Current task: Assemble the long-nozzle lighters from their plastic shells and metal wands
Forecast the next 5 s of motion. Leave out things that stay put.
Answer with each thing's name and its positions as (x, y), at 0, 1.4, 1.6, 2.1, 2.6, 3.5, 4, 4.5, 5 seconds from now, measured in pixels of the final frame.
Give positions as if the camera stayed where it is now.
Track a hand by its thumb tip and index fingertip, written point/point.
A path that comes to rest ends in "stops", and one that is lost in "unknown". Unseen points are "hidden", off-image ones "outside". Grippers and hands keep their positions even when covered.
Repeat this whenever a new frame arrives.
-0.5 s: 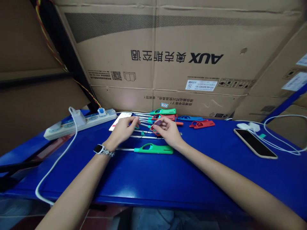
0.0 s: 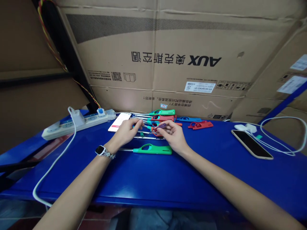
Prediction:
green long-nozzle lighter: (147, 149) (147, 149) (147, 149) (147, 149) (147, 149) (160, 148) stops
small purple-handled screwdriver: (156, 127) (174, 130) (174, 130) (174, 129) (174, 129) (179, 133) stops
left hand: (144, 121)/(143, 128) (160, 139)/(160, 138) (160, 140)/(162, 138) (161, 139)/(163, 137) (160, 139)/(162, 136) (168, 151)/(167, 146) stops
right hand: (156, 130)/(159, 127) (177, 128)/(179, 125) (179, 126)/(180, 125) (179, 126)/(180, 125) (178, 126)/(180, 125) (176, 129)/(180, 129) stops

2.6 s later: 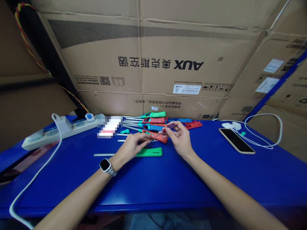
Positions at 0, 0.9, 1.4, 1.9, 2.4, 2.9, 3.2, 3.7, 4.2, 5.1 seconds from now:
green long-nozzle lighter: (145, 153) (150, 151) (149, 150) (150, 150) (149, 150) (153, 148) stops
left hand: (150, 141)/(153, 139) (159, 153)/(158, 148) (158, 154)/(158, 148) (159, 154)/(158, 149) (159, 154)/(158, 149) (162, 149)/(160, 149) (160, 147)/(160, 150) (162, 152)/(161, 149) stops
right hand: (166, 128)/(168, 127) (164, 131)/(169, 131) (162, 133)/(166, 132) (163, 132)/(167, 131) (163, 132)/(167, 131) (164, 131)/(167, 131) (166, 130)/(170, 129) (165, 131)/(169, 130) (163, 133)/(167, 131) (162, 133)/(166, 130)

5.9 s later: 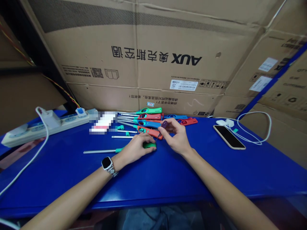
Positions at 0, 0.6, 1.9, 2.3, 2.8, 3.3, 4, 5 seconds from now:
left hand: (156, 148)/(156, 145) (156, 148)/(156, 145) (149, 150)/(154, 146) (149, 149)/(154, 147) (148, 149)/(154, 147) (149, 143)/(153, 141) (161, 125)/(167, 122) (164, 121)/(158, 123)
right hand: (159, 129)/(162, 127) (158, 129)/(161, 127) (157, 129)/(161, 127) (157, 130)/(160, 128) (157, 131)/(159, 130) (155, 130)/(159, 131) (156, 132)/(152, 131) (152, 129)/(159, 131)

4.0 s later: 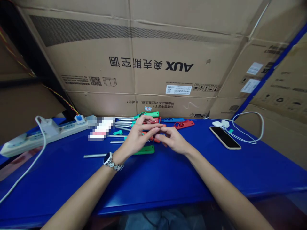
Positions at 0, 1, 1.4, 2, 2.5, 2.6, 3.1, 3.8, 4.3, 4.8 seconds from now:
left hand: (158, 129)/(163, 126) (161, 126)/(155, 127) (155, 126)/(159, 123) (155, 127)/(159, 125) (157, 127)/(160, 126) (156, 128)/(160, 126) (149, 155)/(152, 149) (151, 154)/(152, 148) stops
right hand: (154, 136)/(150, 135) (150, 134)/(157, 135) (154, 134)/(153, 135) (154, 132)/(150, 130) (153, 134)/(151, 128) (153, 133)/(149, 127) (152, 137)/(147, 124) (149, 128)/(155, 129) (153, 133)/(149, 129) (152, 131)/(158, 131)

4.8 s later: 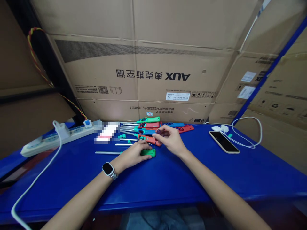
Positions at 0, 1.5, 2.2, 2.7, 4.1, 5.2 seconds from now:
green long-nozzle lighter: (145, 152) (149, 125) (147, 124) stops
small purple-handled screwdriver: (157, 136) (169, 159) stops
orange-red long-nozzle lighter: (147, 139) (147, 139) (144, 134) (147, 132) stops
left hand: (153, 157)/(154, 150) (146, 130)/(147, 126) (137, 141)/(139, 142) (141, 140)/(143, 138) (140, 139)/(144, 139) (137, 136)/(146, 135)
right hand: (153, 135)/(158, 134) (154, 128)/(153, 122) (152, 136)/(152, 134) (154, 133)/(153, 131) (154, 135)/(154, 133) (149, 138)/(146, 137)

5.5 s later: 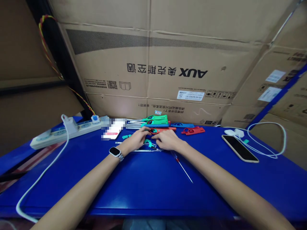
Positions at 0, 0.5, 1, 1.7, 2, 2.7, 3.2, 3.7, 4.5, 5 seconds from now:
orange-red long-nozzle lighter: (155, 130) (155, 136) (162, 136) (157, 136) (157, 136) (157, 136) (157, 136) (157, 136) (157, 136) hidden
red plastic shell half: (193, 130) (193, 130) (193, 130) (193, 133) (193, 137) (156, 150) (152, 158) (152, 159) (156, 130) (155, 134)
red plastic shell half: hidden hidden hidden (193, 134) (192, 138) (152, 154) (155, 142) (147, 138) (154, 168) (152, 174)
left hand: (145, 136)/(153, 136) (145, 137)/(151, 138) (162, 137)/(163, 136) (186, 133)/(186, 131) (183, 135)/(183, 134) (146, 152)/(148, 149) (142, 135)/(135, 146) (129, 132)/(124, 147) (136, 157)/(129, 164) (146, 150)/(146, 149)
right hand: (157, 140)/(152, 139) (166, 137)/(162, 138) (181, 136)/(178, 135) (195, 136)/(193, 129) (194, 140)/(191, 133) (161, 154)/(158, 145) (163, 141)/(162, 137) (154, 164)/(157, 158) (159, 127)/(161, 131) (161, 144)/(162, 144)

